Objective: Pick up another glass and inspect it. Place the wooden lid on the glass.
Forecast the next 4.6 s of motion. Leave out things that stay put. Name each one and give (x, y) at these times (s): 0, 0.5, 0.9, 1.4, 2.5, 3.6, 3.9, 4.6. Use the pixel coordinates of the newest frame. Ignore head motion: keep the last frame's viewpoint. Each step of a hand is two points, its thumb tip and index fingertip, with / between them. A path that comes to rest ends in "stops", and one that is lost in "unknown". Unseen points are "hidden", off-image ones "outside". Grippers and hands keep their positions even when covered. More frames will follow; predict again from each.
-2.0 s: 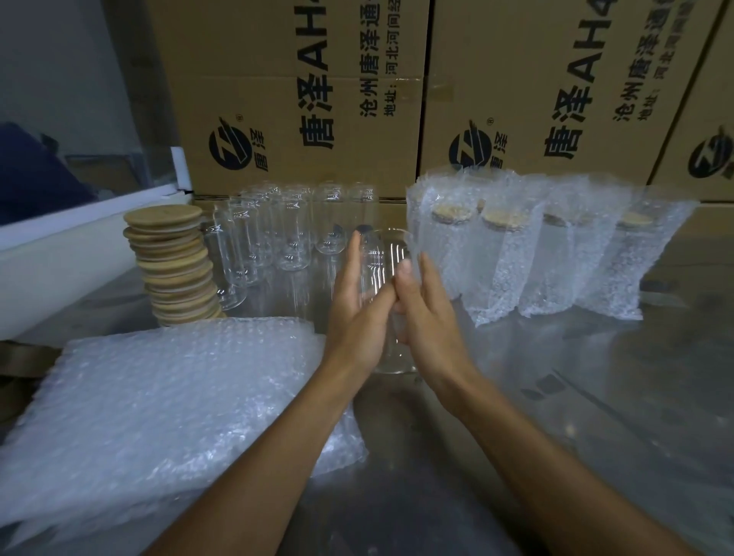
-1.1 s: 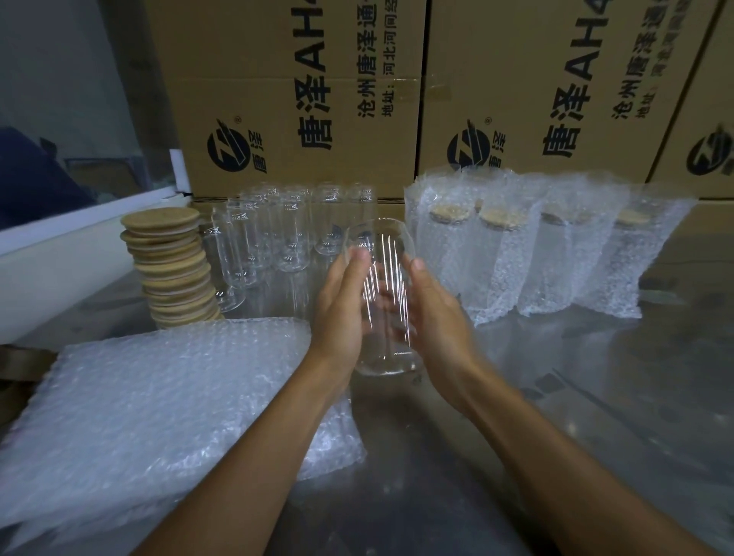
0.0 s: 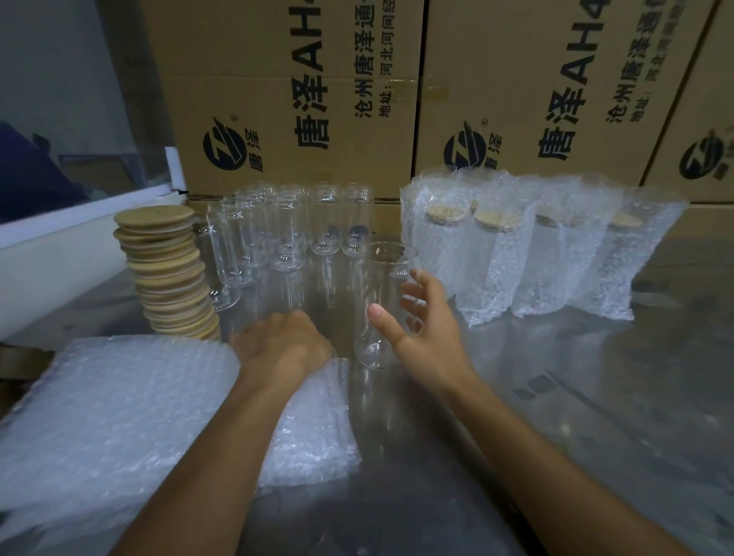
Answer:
clear drinking glass: (384, 305) (379, 305) (379, 305) (379, 305) (389, 300) (391, 307) (393, 300) (406, 290)
round wooden lid: hidden hidden (298, 302) (365, 271) (443, 303) (429, 284) (414, 255) (411, 239)
left hand: (321, 336)/(301, 331) (313, 338)/(295, 328) (316, 317)/(283, 281) (386, 284)/(354, 237) (397, 345)/(386, 266) (404, 350)/(395, 268) (417, 335)/(393, 265) (386, 328)/(376, 289)
right hand: (368, 310)/(406, 267) (375, 304)/(402, 264) (381, 299)/(405, 269) (388, 279)/(390, 259) (451, 274)/(433, 281) (417, 273)/(415, 248) (383, 294)/(405, 263) (407, 292)/(435, 265)

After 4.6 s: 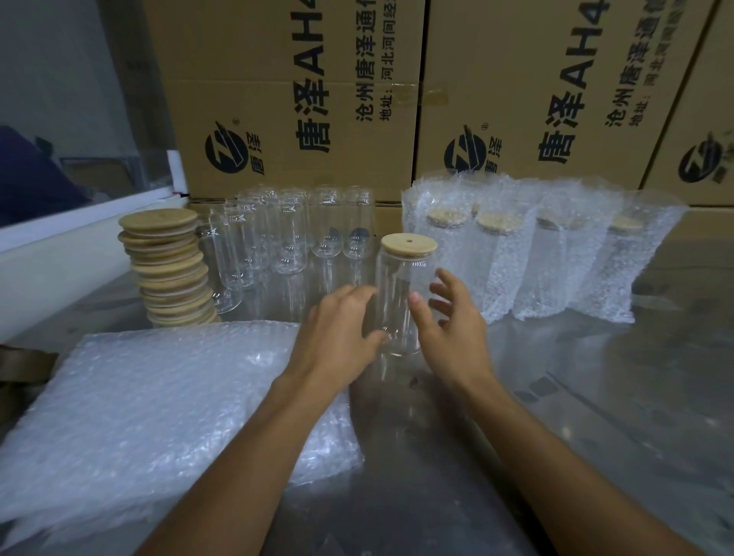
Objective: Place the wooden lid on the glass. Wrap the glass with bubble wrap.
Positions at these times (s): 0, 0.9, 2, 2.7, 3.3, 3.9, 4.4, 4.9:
clear drinking glass: (404, 298) (404, 298) (404, 298) (404, 298) (404, 298) (447, 280) (421, 293) (400, 298)
round wooden lid: (408, 244) (408, 244) (408, 244) (408, 244) (408, 244) (505, 265) (474, 263) (454, 274)
bubble wrap bag: (183, 387) (195, 374) (300, 324) (314, 321) (325, 321) (326, 320) (334, 317) (334, 314)
left hand: (388, 330)/(378, 292) (289, 330)/(293, 320) (364, 341)/(360, 339) (343, 325)/(351, 332) (338, 311)/(341, 323) (342, 315)/(347, 326) (331, 303)/(336, 305) (329, 303)/(338, 295)
right hand: (409, 295)/(437, 268) (381, 319)/(379, 325) (362, 342)/(359, 354) (382, 335)/(380, 352) (397, 314)/(448, 281) (413, 279)/(415, 287) (383, 311)/(410, 294) (365, 331)/(401, 290)

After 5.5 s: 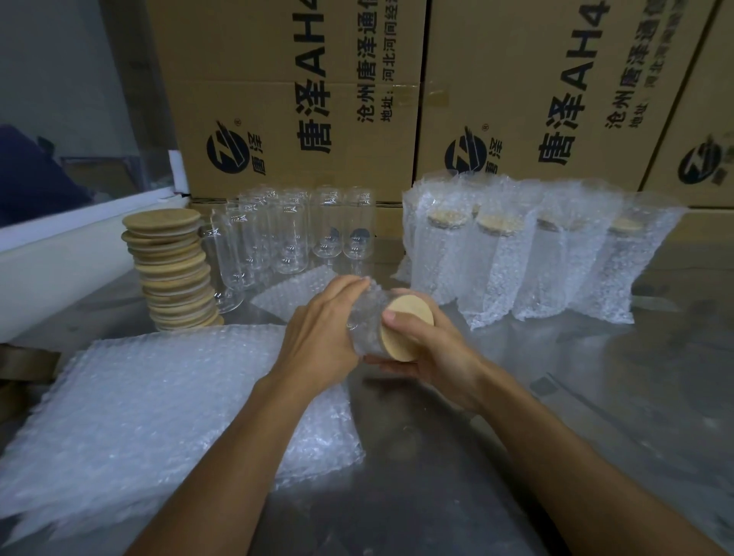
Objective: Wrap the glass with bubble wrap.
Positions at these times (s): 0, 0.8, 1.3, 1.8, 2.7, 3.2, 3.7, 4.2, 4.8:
clear drinking glass: (375, 319) (378, 314) (366, 308) (374, 305) (368, 299) (359, 308) (366, 312) (381, 311) (406, 317)
round wooden lid: (406, 327) (409, 328) (393, 310) (382, 263) (365, 264) (342, 249) (362, 252) (386, 249) (415, 255)
bubble wrap bag: (321, 298) (336, 297) (349, 302) (371, 312) (368, 297) (357, 296) (366, 304) (382, 305) (408, 315)
left hand: (358, 334)/(369, 277) (367, 351)/(376, 269) (356, 328)/(371, 265) (346, 291)/(353, 229) (395, 323)/(351, 240) (372, 263)/(340, 235) (384, 263)/(368, 242) (385, 256)/(356, 234) (403, 271)/(380, 264)
right hand: (371, 321)/(382, 298) (372, 332)/(385, 310) (384, 307)/(391, 297) (406, 270)/(410, 249) (410, 272)/(418, 226) (365, 347)/(377, 285) (367, 296)/(387, 240) (408, 282)/(412, 272) (397, 279)/(418, 257)

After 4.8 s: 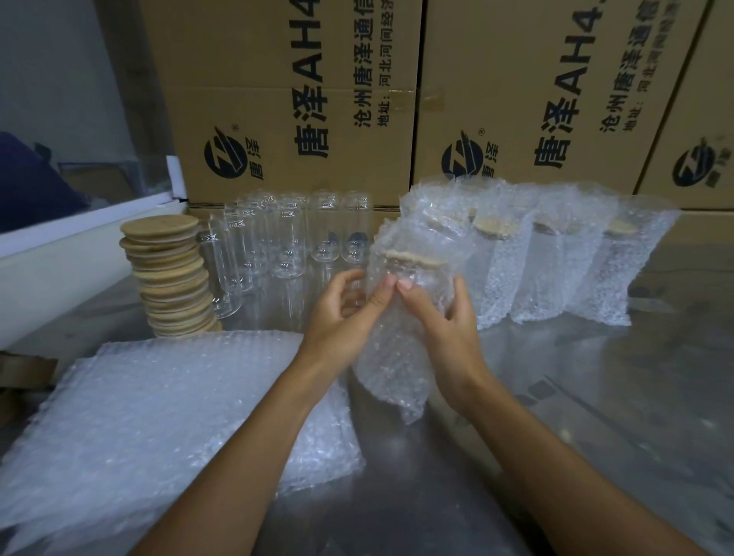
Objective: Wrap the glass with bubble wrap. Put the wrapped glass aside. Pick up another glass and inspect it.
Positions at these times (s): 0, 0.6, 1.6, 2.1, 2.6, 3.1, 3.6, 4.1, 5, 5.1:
clear drinking glass: (404, 321) (384, 325) (458, 278) (454, 280) (443, 278) stops
round wooden lid: (413, 259) (375, 263) (457, 236) (450, 237) (444, 237) stops
bubble wrap bag: (406, 319) (389, 323) (459, 272) (455, 274) (444, 271) stops
clear drinking glass: (217, 269) (217, 269) (217, 269) (217, 269) (217, 269) (223, 250) (294, 281) (402, 304) (380, 300) (379, 300)
left hand: (400, 276)/(378, 269) (412, 292)/(374, 251) (478, 257)/(445, 227) (480, 263)/(437, 214) (309, 269)/(271, 216) (270, 257)/(237, 217) (326, 285)/(324, 268) (410, 331)/(408, 311) (393, 325)/(367, 264) (396, 322)/(364, 262)
right hand: (395, 283)/(416, 262) (412, 277)/(396, 253) (387, 353)/(397, 358) (389, 353)/(396, 356) (389, 350)/(396, 353) (388, 350)/(395, 352) (389, 349)/(394, 344) (394, 330)/(416, 281) (388, 303)/(399, 269) (383, 304)/(400, 267)

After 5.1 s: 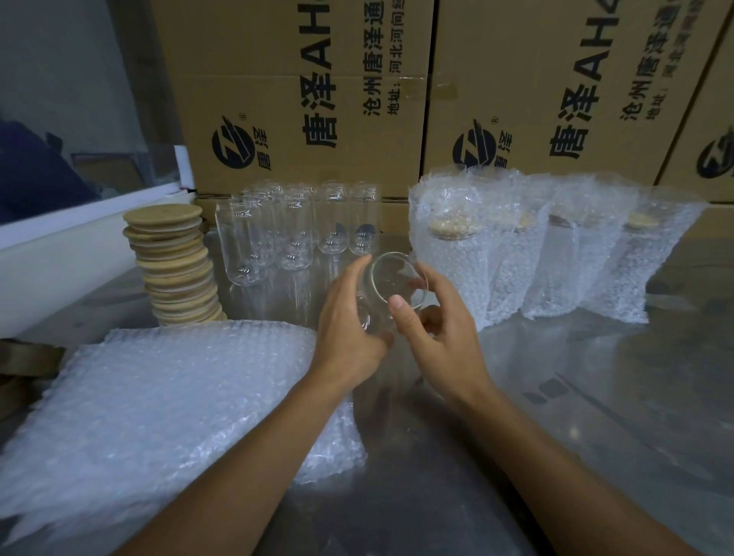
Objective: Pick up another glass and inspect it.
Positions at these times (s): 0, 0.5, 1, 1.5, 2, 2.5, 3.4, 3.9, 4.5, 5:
clear drinking glass: (385, 293) (405, 314) (390, 297) (403, 312) (394, 304) (394, 300) (371, 295) (378, 285) (379, 289) (383, 292)
left hand: (403, 316)/(371, 254) (388, 343)/(403, 272) (410, 327)/(377, 255) (404, 344)/(402, 266) (405, 335)/(383, 262) (403, 331)/(382, 258) (358, 254)/(330, 246) (362, 260)/(353, 285) (370, 264)/(338, 278) (378, 269)/(338, 279)
right hand: (390, 298)/(408, 259) (399, 287)/(423, 292) (417, 291)/(412, 262) (402, 287)/(427, 283) (430, 283)/(416, 283) (392, 292)/(408, 273) (425, 271)/(404, 268) (417, 271)/(422, 248) (419, 271)/(421, 260) (433, 266)/(423, 273)

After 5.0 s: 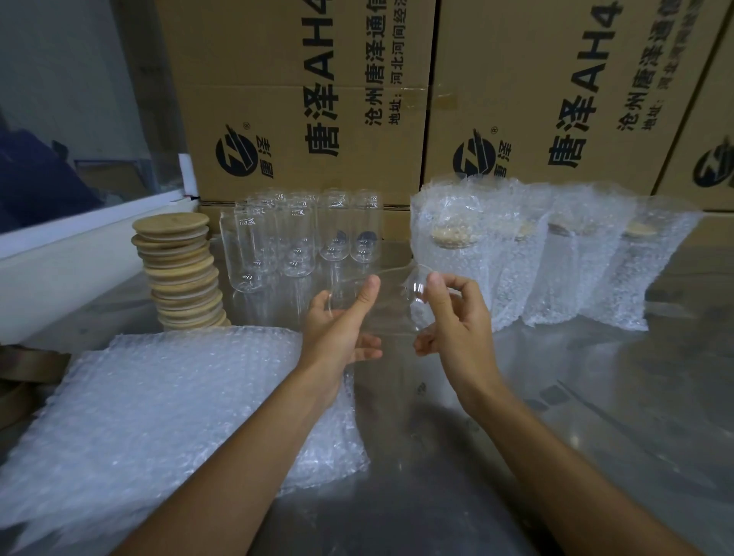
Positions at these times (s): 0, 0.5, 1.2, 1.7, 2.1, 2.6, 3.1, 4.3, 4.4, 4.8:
clear drinking glass: (388, 300) (381, 297) (404, 297) (435, 304) (416, 306) (407, 304) (402, 303) (386, 314) (385, 312) (378, 308)
left hand: (382, 277)/(341, 286) (385, 280)/(334, 273) (422, 334)/(382, 265) (418, 320)/(421, 300) (418, 308)/(400, 267) (420, 292)/(396, 251) (409, 280)/(367, 239) (409, 272)/(371, 257) (401, 271)/(367, 252) (368, 254)/(362, 239)
right hand: (435, 274)/(426, 280) (412, 288)/(415, 276) (420, 282)/(427, 231) (476, 248)/(423, 243) (445, 265)/(436, 244) (451, 261)/(408, 255) (427, 265)/(442, 225) (416, 279)/(370, 285) (415, 277)/(375, 280) (371, 320)/(387, 277)

